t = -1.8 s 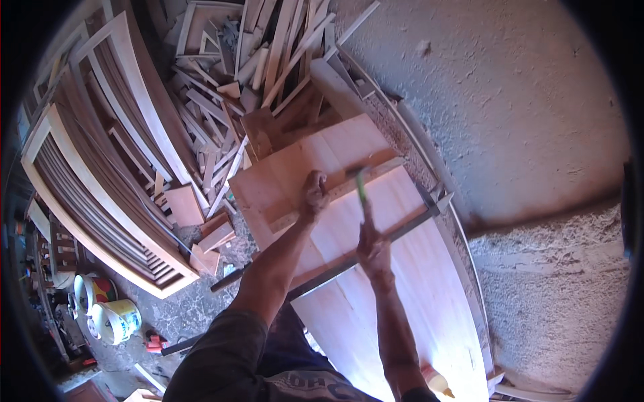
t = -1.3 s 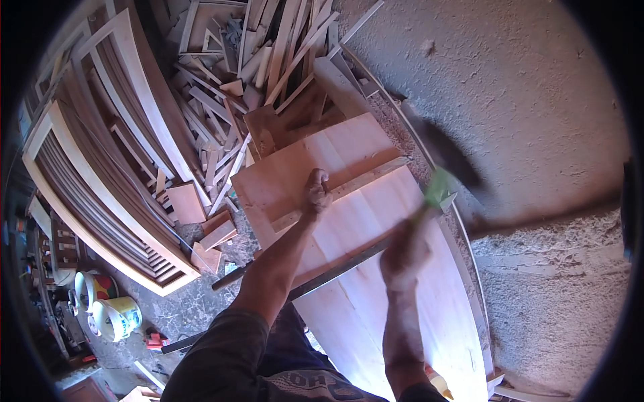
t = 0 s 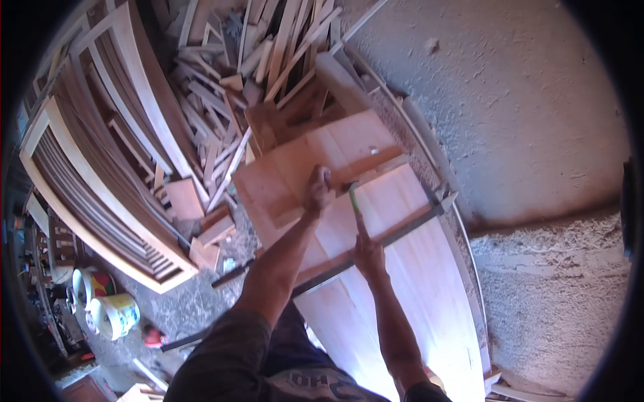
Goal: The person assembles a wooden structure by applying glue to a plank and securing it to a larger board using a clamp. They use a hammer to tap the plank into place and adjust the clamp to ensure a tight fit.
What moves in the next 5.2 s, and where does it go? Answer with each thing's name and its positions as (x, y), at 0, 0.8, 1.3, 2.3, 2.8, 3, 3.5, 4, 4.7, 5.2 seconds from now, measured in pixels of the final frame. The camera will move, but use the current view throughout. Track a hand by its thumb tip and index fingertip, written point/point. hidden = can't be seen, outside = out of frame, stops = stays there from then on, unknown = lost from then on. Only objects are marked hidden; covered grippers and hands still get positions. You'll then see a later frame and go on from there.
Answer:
green-handled hammer: (355, 205) (367, 206) (363, 222) stops
long metal bar clamp: (340, 268) (340, 268) (331, 267) (311, 265) (309, 244) (314, 250) (322, 244) (335, 245) (325, 259) (324, 264)
left hand: (319, 170)/(322, 168) (276, 231)/(270, 220) (265, 304)/(259, 281) (236, 268)/(223, 258) (230, 252)/(225, 239) (234, 256)/(229, 243) (252, 258)/(248, 244) (269, 266)/(266, 256) (237, 261)/(232, 259) (238, 267)/(233, 264)
right hand: (358, 229)/(362, 206) (342, 228)/(355, 211) (361, 327)/(368, 313) (336, 319)/(354, 308) (329, 322)/(348, 312) (328, 325)/(347, 314) (332, 325)/(350, 314) (329, 322)/(348, 310) (321, 325)/(338, 313) (330, 333)/(346, 322)

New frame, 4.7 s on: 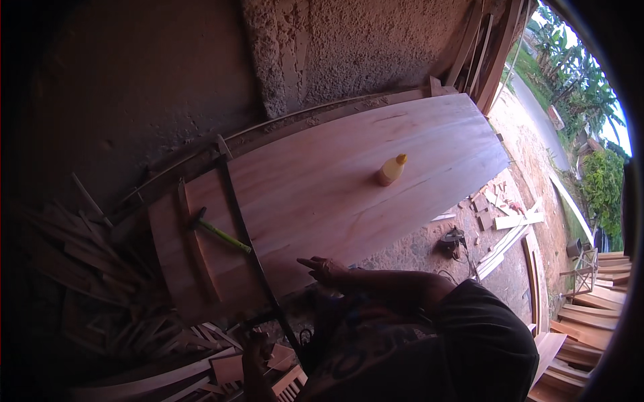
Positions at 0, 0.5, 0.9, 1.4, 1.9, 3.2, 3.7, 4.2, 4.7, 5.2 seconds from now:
long metal bar clamp: (256, 261) (256, 263) (247, 262) (245, 267) (259, 264) (265, 261) (268, 267) (291, 242) (319, 224) (305, 223)
left hand: (261, 332)/(259, 336) (263, 333)/(261, 336) (255, 333)/(246, 336) (256, 338)/(251, 339) (266, 338)/(262, 340) (262, 328)/(259, 333) (276, 330)/(270, 328) (325, 305)/(310, 299) (372, 267)/(352, 257) (322, 278)/(314, 269)
right hand: (308, 273)/(298, 258) (317, 267)/(307, 251) (383, 219)/(384, 204) (376, 216)/(377, 202) (381, 219)/(383, 204) (281, 310)/(281, 308) (285, 315)/(279, 309) (309, 299)/(298, 288) (336, 277)/(343, 262) (310, 264)/(312, 259)

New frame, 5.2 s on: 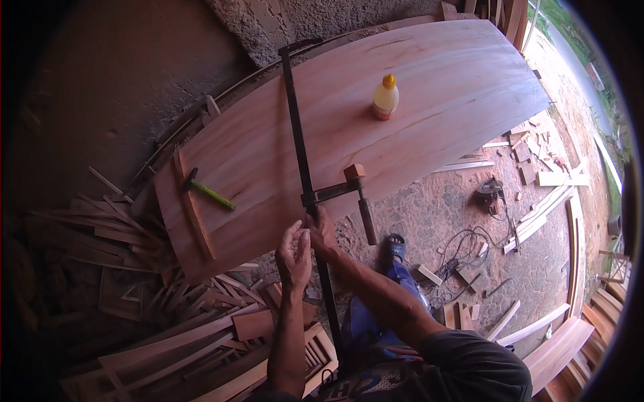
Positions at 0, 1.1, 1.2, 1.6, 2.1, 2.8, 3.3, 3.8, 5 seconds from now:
long metal bar clamp: (304, 171) (340, 167) (341, 168) (342, 175) (337, 174) (341, 179) stops
left hand: (305, 233)/(301, 223) (365, 201)/(373, 207) (366, 203)/(374, 208) (370, 211)/(371, 216) (375, 218)/(377, 219) (370, 212)/(369, 222) (365, 213)/(366, 223) (369, 213)/(370, 223) (368, 212)/(365, 230)
right hand: (307, 216)/(311, 211) (370, 238)/(371, 236) (371, 239)/(372, 237) (369, 242)/(373, 243) (367, 244)/(365, 242) (417, 256)/(421, 251) (428, 250)/(423, 249) (406, 255)/(406, 249) (419, 247)/(421, 243)

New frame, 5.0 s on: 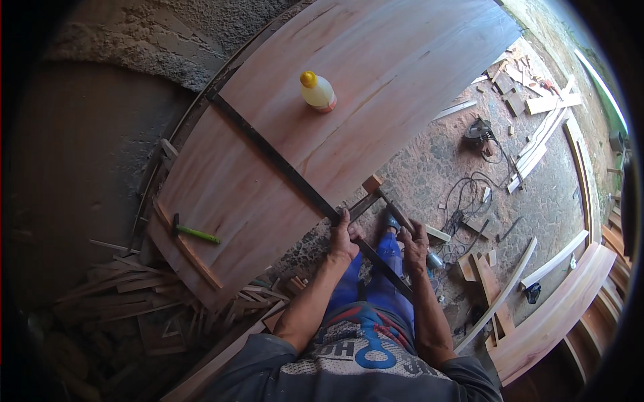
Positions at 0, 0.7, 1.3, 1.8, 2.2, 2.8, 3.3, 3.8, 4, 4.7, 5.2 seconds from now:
left hand: (342, 208)/(345, 225) (341, 209)/(344, 225) (341, 209)/(344, 226) (341, 209)/(345, 226) (342, 210)/(351, 217) (300, 113)/(293, 101) (311, 116)/(303, 101) (311, 117)/(303, 99) (309, 120)/(302, 100) stops
right hand: (404, 228)/(407, 221) (408, 223)/(402, 226) (388, 220)/(398, 219) (384, 216)/(393, 207) (366, 173)/(365, 178) (367, 173)/(368, 179) (367, 177)/(369, 178) (362, 91)/(366, 71) (342, 50)/(349, 26) (328, 57)/(324, 34) (371, 150)/(374, 144)

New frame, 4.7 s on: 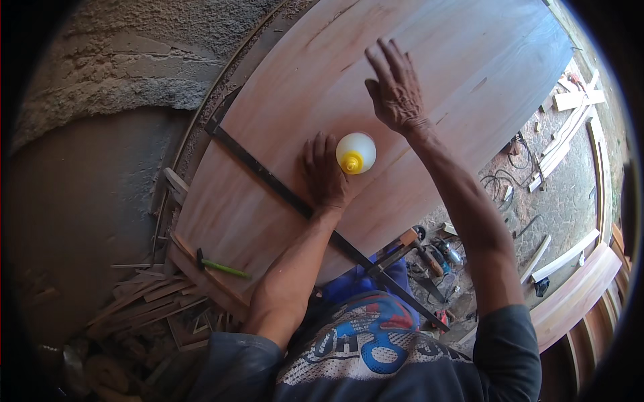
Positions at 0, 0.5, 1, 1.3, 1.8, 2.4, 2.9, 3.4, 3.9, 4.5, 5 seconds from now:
right hand: (360, 85)/(356, 56) (408, 200)/(412, 191) (411, 187)/(391, 189) (423, 200)/(413, 209) (368, 224)/(354, 199) (379, 197)/(377, 178) (359, 107)/(353, 83) (370, 111)/(367, 87) (416, 260)/(430, 242) (413, 255)/(420, 244) (410, 258)/(414, 243)

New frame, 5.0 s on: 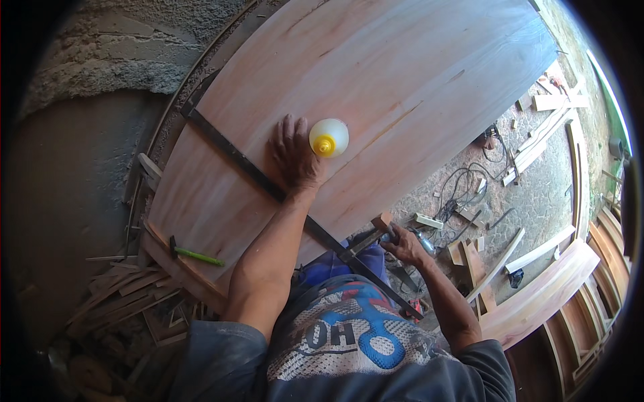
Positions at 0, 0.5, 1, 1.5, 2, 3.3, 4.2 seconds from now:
long metal bar clamp: (311, 225) (314, 225) (316, 226) (317, 227) (316, 226) (307, 219) (299, 216)
right hand: (383, 245)/(388, 230) (386, 248)/(383, 246) (391, 246)/(391, 246) (391, 243)/(389, 240) (391, 241)/(392, 239) (389, 250)/(391, 252) (389, 253)/(391, 253)

